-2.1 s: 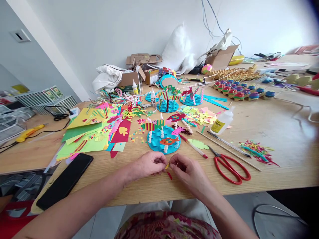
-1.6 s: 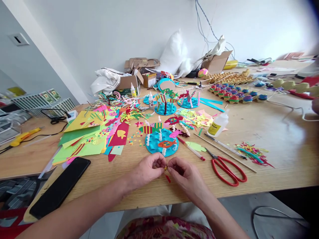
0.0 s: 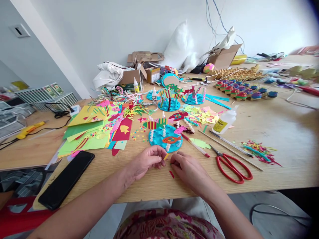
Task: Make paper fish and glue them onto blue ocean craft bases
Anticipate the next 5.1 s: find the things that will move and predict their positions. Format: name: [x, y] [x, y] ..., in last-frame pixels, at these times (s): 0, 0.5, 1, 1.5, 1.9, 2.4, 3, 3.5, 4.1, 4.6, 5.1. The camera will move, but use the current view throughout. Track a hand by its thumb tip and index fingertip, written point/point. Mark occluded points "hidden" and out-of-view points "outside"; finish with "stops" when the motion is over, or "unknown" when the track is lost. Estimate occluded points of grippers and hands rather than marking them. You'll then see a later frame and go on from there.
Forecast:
small green paper strip: [173, 166] [173, 166] [173, 166] [172, 166] [170, 163] [168, 159] stops
small red paper strip: [172, 174] [172, 174] [172, 174] [172, 174] [172, 174] [172, 174] [172, 174] [170, 176] [170, 175] [171, 173] [173, 165]
right hand: [175, 164]/[171, 167] [175, 156]/[176, 159] [175, 156]/[174, 158] [178, 165]/[175, 167] [178, 164]/[175, 166] [171, 160]/[171, 163] [178, 168]/[173, 168] [173, 172]/[170, 174] [175, 170]/[171, 174] [174, 172]/[170, 176] [176, 165]/[173, 167]

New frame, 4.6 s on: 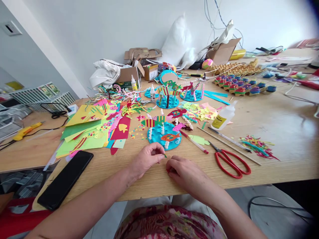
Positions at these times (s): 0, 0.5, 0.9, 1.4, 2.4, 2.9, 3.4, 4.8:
small red paper strip: [170, 171] [172, 163] [170, 158] hidden hidden hidden [167, 156] hidden
right hand: [173, 170]/[169, 174] [175, 162]/[172, 165] [171, 158]/[170, 159] [173, 157]/[167, 142] [171, 158]/[168, 145] [168, 156]/[167, 156] [170, 157]/[168, 158] [243, 133]/[243, 135]

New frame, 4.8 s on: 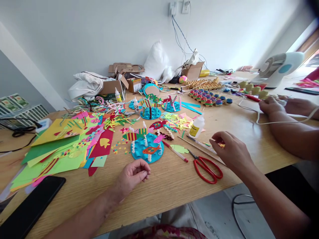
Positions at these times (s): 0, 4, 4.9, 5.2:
yellow spotted paper fish: [105, 142] [105, 143] [91, 123] [106, 117]
left hand: [150, 173]/[149, 173] [103, 144]/[107, 141] [97, 124]/[97, 125] [111, 118]/[108, 114]

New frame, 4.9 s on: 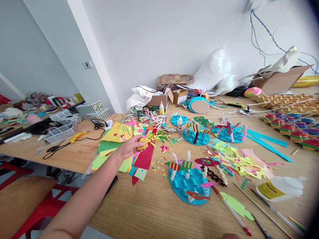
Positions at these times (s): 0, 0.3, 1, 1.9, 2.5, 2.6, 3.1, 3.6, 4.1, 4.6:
yellow spotted paper fish: [143, 143] [161, 152] [204, 174] [209, 189] [211, 185] [211, 188] [225, 206] [201, 208] [163, 193] [164, 197]
left hand: [148, 145]/[147, 144] [165, 154]/[161, 147] [201, 176]/[202, 170] [197, 174]/[196, 167] [205, 185]/[198, 182] [205, 188]/[200, 184] [198, 199]/[222, 205] [193, 203]/[194, 206] [159, 189]/[158, 191] [162, 191]/[160, 191]

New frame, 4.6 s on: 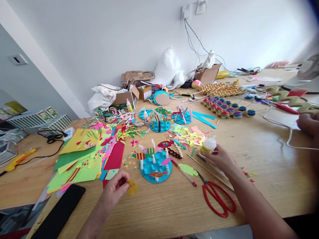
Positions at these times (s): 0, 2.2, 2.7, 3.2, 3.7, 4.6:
yellow spotted paper fish: [132, 187] [115, 186] [132, 192] [136, 195] [136, 193] [135, 195]
large white glue bottle with yellow label: [207, 148] [201, 206] [186, 209] [168, 203] [160, 202] [138, 195]
left hand: [130, 183]/[129, 183] [112, 186]/[111, 186] [131, 188]/[129, 186] [133, 191]/[135, 189] [134, 188]/[134, 187] [134, 189]/[135, 186]
right hand: [201, 151]/[206, 149] [202, 215]/[194, 194] [188, 218]/[187, 201] [172, 207]/[176, 191] [159, 207]/[166, 188] [133, 201]/[143, 190]

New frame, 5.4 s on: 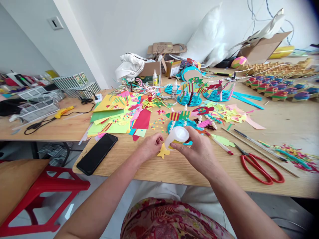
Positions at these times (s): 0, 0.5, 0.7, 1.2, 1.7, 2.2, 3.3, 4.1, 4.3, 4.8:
left hand: [160, 145]/[164, 143] [160, 145]/[164, 143] [159, 146]/[164, 143] [159, 146]/[164, 144] [159, 146]/[164, 144] [160, 145]/[164, 145] [155, 144]/[160, 145] [157, 157]/[166, 156] stops

